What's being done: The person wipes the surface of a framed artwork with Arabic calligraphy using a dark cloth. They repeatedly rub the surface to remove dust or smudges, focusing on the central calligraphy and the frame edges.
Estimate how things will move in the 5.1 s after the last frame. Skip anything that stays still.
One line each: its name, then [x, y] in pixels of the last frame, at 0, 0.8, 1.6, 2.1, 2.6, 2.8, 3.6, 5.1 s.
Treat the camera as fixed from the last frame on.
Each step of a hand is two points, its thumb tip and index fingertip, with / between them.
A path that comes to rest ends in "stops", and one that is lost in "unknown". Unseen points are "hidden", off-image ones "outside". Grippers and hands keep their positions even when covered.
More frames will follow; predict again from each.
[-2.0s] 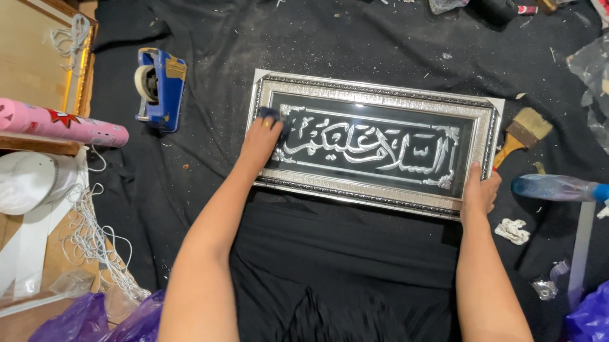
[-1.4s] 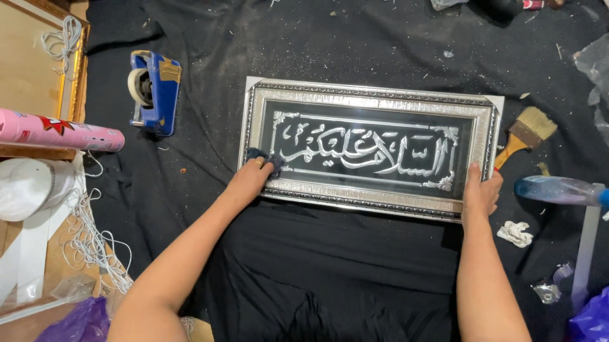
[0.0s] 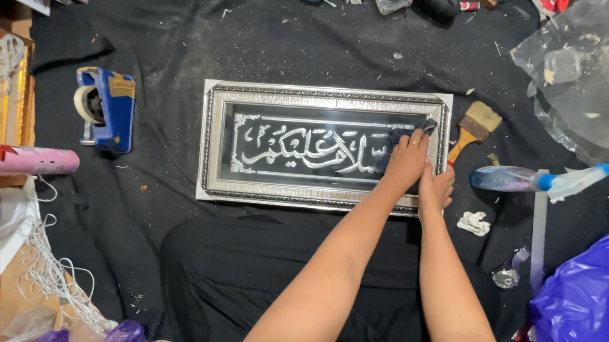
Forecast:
dark wiping cloth: [407, 139] [306, 134] [243, 136] [380, 175] [262, 167] [334, 167] [239, 167] [413, 130]
left hand: [424, 150]/[426, 135] [313, 145]/[311, 131] [248, 151]/[250, 139] [374, 183]/[382, 181] [263, 171]/[267, 172] [344, 182]/[348, 181] [228, 179]/[238, 179] [423, 143]/[423, 141]

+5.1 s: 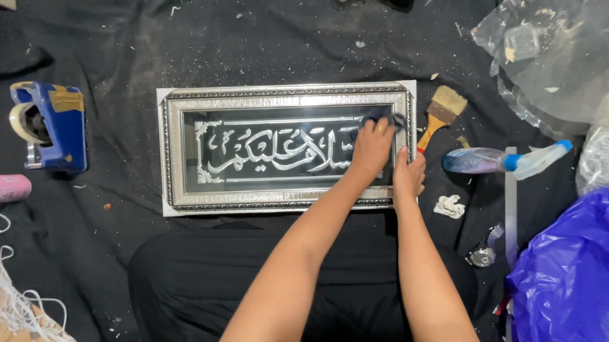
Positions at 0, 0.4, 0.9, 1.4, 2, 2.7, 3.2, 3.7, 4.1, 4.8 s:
dark wiping cloth: [382, 119] [385, 163] [363, 173] [347, 148] [334, 124] [375, 154] [368, 144] [385, 177] [384, 111] [276, 153]
left hand: [392, 132]/[392, 129] [380, 168]/[387, 165] [364, 179]/[369, 178] [343, 159]/[353, 150] [330, 135]/[337, 132] [366, 163]/[377, 158] [359, 152]/[371, 147] [377, 189]/[388, 182] [377, 118]/[386, 113] [268, 168]/[281, 148]
right hand: [406, 147]/[415, 153] [412, 148]/[417, 155] [408, 148]/[417, 154] [404, 149]/[418, 154] [402, 149]/[419, 154] [401, 149]/[418, 155] [401, 148]/[417, 154] [427, 145]/[420, 152] [421, 145]/[416, 151] [490, 142]/[532, 166]

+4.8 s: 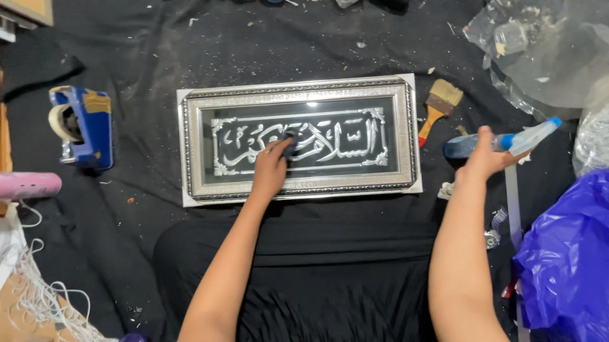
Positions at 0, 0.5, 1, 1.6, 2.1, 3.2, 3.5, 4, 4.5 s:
dark wiping cloth: [287, 143] [254, 146] [254, 143] [292, 124] [380, 146] [224, 114] [250, 110] [388, 111] [213, 138]
clear spray bottle with blue nozzle: [497, 143] [431, 174] [398, 176] [493, 139] [499, 140] stops
left hand: [280, 158]/[292, 139] [257, 164]/[255, 146] [258, 163]/[257, 145] [286, 142]/[289, 123] [371, 157]/[383, 148] [223, 115]/[226, 122] [253, 131]/[247, 118] [386, 128]/[393, 115] [226, 157]/[214, 139]
right hand: [487, 128]/[528, 149] [410, 148]/[420, 142] [372, 165]/[380, 157] [481, 130]/[528, 139] [430, 145]/[440, 147] [417, 138]/[421, 145] stops

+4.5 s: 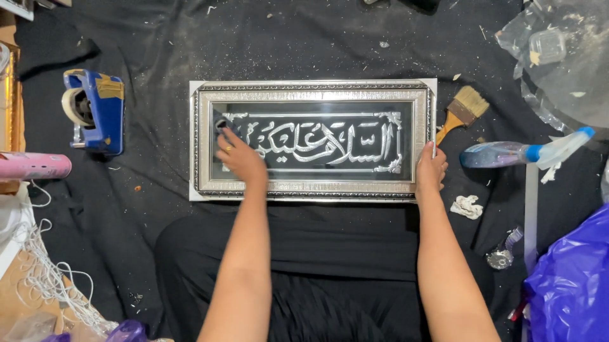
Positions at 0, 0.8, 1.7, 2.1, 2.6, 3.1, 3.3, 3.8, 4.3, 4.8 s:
dark wiping cloth: [224, 128] [329, 158] [381, 168] [297, 168] [226, 165] [230, 105] [231, 102] [373, 108] [396, 128] [397, 116]
left hand: [236, 148]/[224, 129] [325, 161]/[331, 161] [408, 175]/[408, 175] [291, 173]/[297, 170] [219, 169]/[225, 167] [225, 107]/[227, 109] [224, 104]/[229, 103] [371, 117]/[372, 112] [412, 141]/[413, 139] [388, 123]/[396, 120]

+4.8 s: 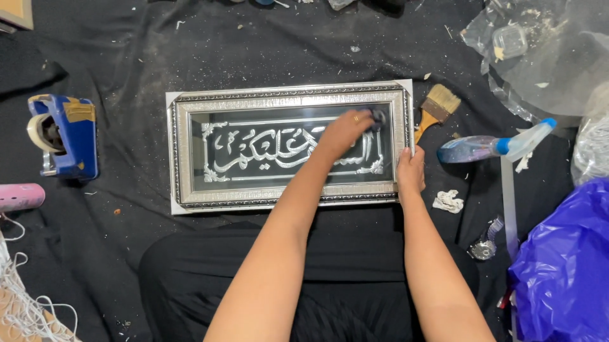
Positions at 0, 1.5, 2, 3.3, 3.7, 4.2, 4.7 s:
dark wiping cloth: [372, 119] [376, 122] [388, 133] [350, 174] [329, 128] [321, 122] [297, 114]
left hand: [364, 126]/[371, 123] [375, 130]/[379, 127] [378, 148]/[385, 138] [339, 185]/[348, 180] [338, 131]/[324, 127] [314, 134]/[325, 128] [293, 123]/[299, 118]

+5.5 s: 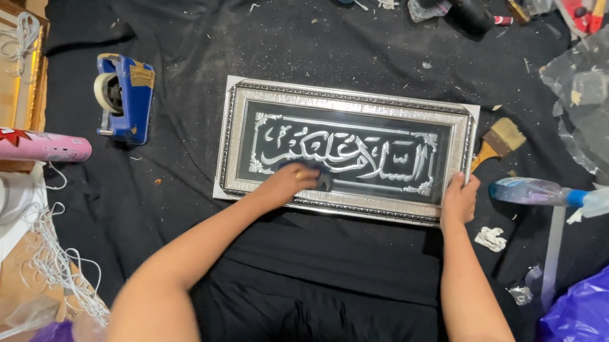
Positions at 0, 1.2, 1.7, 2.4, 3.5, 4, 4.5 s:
dark wiping cloth: [314, 175] [270, 130] [260, 106] [428, 127] [433, 169] [246, 148] [418, 194]
left hand: [307, 185]/[316, 184] [265, 148]/[278, 134] [256, 126]/[262, 109] [430, 150]/[434, 138] [432, 178]/[428, 176] [260, 172]/[254, 149] [419, 204]/[422, 200]

